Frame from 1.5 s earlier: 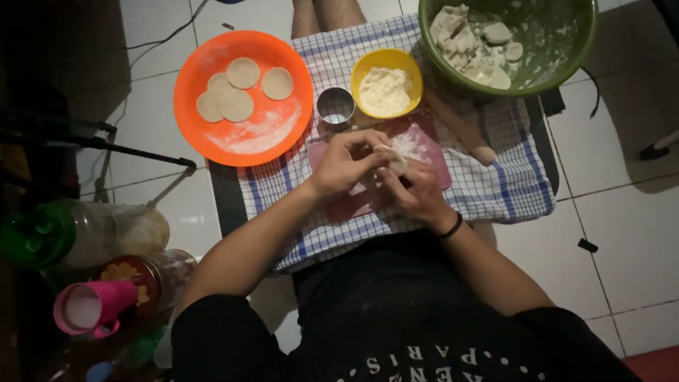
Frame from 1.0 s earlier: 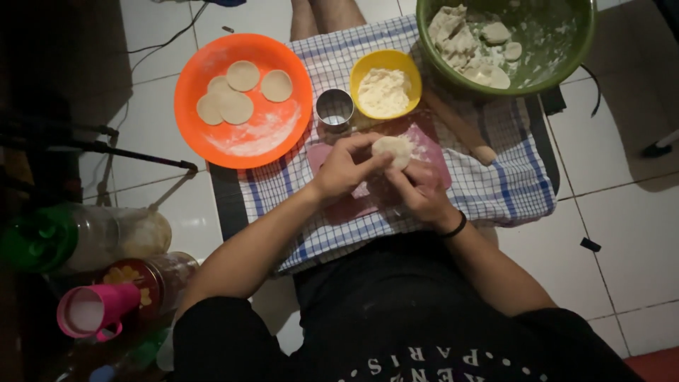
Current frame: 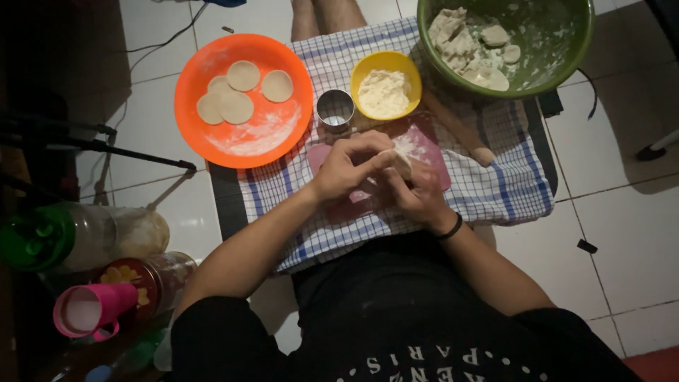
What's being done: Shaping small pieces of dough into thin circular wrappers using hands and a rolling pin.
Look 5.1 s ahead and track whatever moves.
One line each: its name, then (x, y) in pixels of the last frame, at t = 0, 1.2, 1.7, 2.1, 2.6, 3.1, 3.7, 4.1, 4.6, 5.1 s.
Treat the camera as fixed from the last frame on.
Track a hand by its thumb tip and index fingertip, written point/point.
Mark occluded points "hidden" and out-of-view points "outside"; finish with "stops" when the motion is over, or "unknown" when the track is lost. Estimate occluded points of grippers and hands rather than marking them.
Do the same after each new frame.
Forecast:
left hand: (390, 158)/(394, 159) (393, 168)/(396, 152) (395, 158)/(394, 149) (390, 164)/(387, 158) (393, 162)/(392, 157) (394, 162)/(393, 144) (393, 166)/(390, 160) (392, 158)/(392, 155) (396, 170)/(389, 170) (395, 164)/(396, 159)
right hand: (384, 167)/(389, 181) (381, 174)/(387, 179) (384, 170)/(386, 177) (372, 184)/(382, 178) (380, 177)/(393, 189) (389, 169)/(391, 173) (377, 173)/(380, 179) (379, 169)/(384, 172) (391, 174)/(381, 174) (382, 174)/(386, 181)

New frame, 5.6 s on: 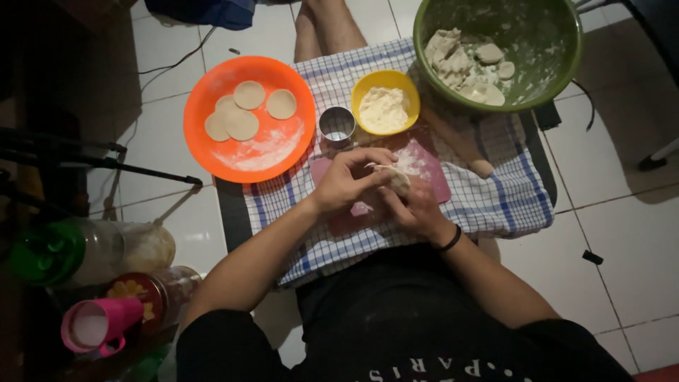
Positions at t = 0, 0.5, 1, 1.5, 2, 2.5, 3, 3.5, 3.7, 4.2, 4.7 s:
left hand: (390, 176)/(392, 167) (391, 180)/(388, 170) (389, 177)/(382, 178) (392, 179)/(387, 176) (387, 174)/(384, 166) (388, 172)/(389, 153) (391, 180)/(389, 176) (391, 180)/(387, 176) (391, 178)/(390, 172) (392, 175)/(390, 167) (389, 176)/(386, 174)
right hand: (378, 187)/(379, 187) (375, 190)/(380, 194) (382, 195)/(390, 194) (378, 190)/(383, 190) (387, 190)/(395, 207) (392, 187)/(399, 203) (382, 181)/(378, 186) (376, 195)/(378, 190) (392, 187)/(396, 201) (392, 182)/(398, 208) (387, 189)/(391, 198)

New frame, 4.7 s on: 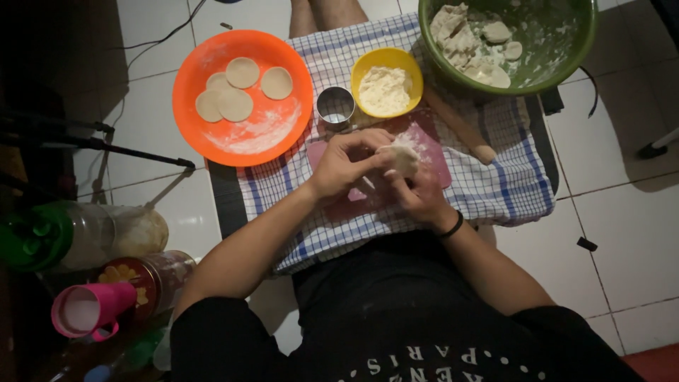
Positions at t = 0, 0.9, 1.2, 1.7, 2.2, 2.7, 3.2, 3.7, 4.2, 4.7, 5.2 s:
flat round dough wrapper: (401, 159) (395, 155) (389, 151) (404, 144) (378, 134) (381, 135) (387, 145) (381, 144) (389, 158) (390, 155) (382, 143)
left hand: (391, 158)/(388, 155) (394, 161)/(392, 148) (387, 145)/(387, 136) (394, 143)/(393, 144) (383, 134)/(380, 134) (382, 136)/(379, 132) (388, 143)/(382, 133) (382, 138)/(377, 132) (391, 161)/(389, 158) (395, 162)/(395, 141) (393, 145)/(392, 123)
right hand: (388, 172)/(391, 181) (389, 172)/(391, 181) (384, 167)/(388, 172) (397, 156)/(396, 164) (390, 140)/(386, 137) (392, 145)/(387, 143) (390, 148)/(388, 151) (380, 160)/(381, 143) (389, 170)/(393, 170) (399, 157)/(396, 157) (384, 161)/(389, 163)

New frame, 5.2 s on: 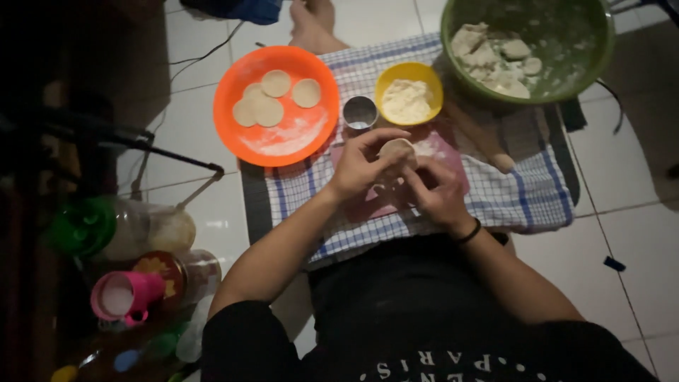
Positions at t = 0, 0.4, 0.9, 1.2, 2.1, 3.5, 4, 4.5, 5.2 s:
flat round dough wrapper: (397, 153) (404, 151) (407, 159) (407, 161) (413, 154) (408, 161) (407, 161) (404, 162) (368, 204)
left hand: (408, 155)/(407, 133) (410, 160)/(405, 146) (405, 154)/(405, 159) (409, 156)/(405, 168) (407, 157)/(406, 137) (409, 163)/(416, 150) (401, 157)/(416, 148) (400, 159)/(408, 150) (354, 198)/(354, 196)
right hand: (399, 170)/(404, 172) (411, 165)/(412, 170) (409, 167)/(412, 190) (412, 159)/(409, 180) (411, 153)/(414, 161) (400, 171)/(402, 182) (400, 171)/(403, 181) (401, 168)/(400, 176) (375, 202)/(376, 203)

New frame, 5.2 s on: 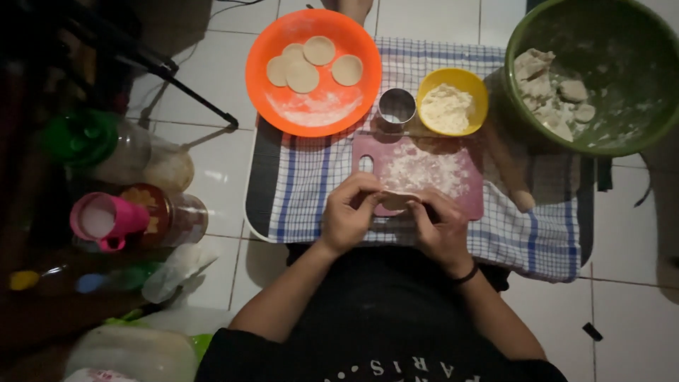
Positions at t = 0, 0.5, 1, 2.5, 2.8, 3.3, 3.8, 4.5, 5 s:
flat round dough wrapper: (398, 199) (402, 199) (403, 209) (401, 194) (406, 194) (402, 194) (405, 195) (412, 157) (406, 144)
left hand: (386, 191)/(387, 189) (397, 199)/(393, 193) (412, 212)/(406, 205) (396, 190)/(393, 193) (412, 206)/(400, 192) (406, 199)/(399, 197) (403, 193)/(403, 189) (410, 147)/(413, 147) (396, 133)/(409, 122)
right hand: (405, 200)/(406, 200) (409, 200)/(407, 197) (402, 210)/(403, 213) (405, 204)/(408, 198) (416, 198)/(420, 194) (409, 202)/(414, 194) (401, 206)/(408, 194) (446, 152)/(447, 143) (442, 111)/(438, 108)

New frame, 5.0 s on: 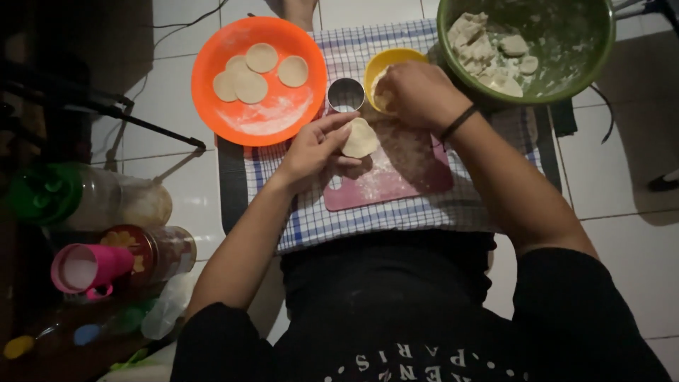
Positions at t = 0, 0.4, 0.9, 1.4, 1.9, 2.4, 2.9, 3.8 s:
flat round dough wrapper: (360, 139) (363, 141) (365, 148) (372, 154) (386, 186) (376, 179) stops
left hand: (347, 129)/(359, 116) (349, 137)/(367, 126) (361, 156)/(365, 137) (365, 156)/(361, 143) (382, 187)/(387, 179) (377, 174)/(373, 178) (379, 178)/(372, 175) (380, 180)/(370, 171)
right hand: (391, 101)/(387, 98) (390, 91)/(389, 91) (398, 89)/(392, 89) (388, 128)/(383, 111) (392, 187)/(383, 182) (389, 180)/(382, 177) (384, 173)/(382, 176) (378, 177)/(378, 179)

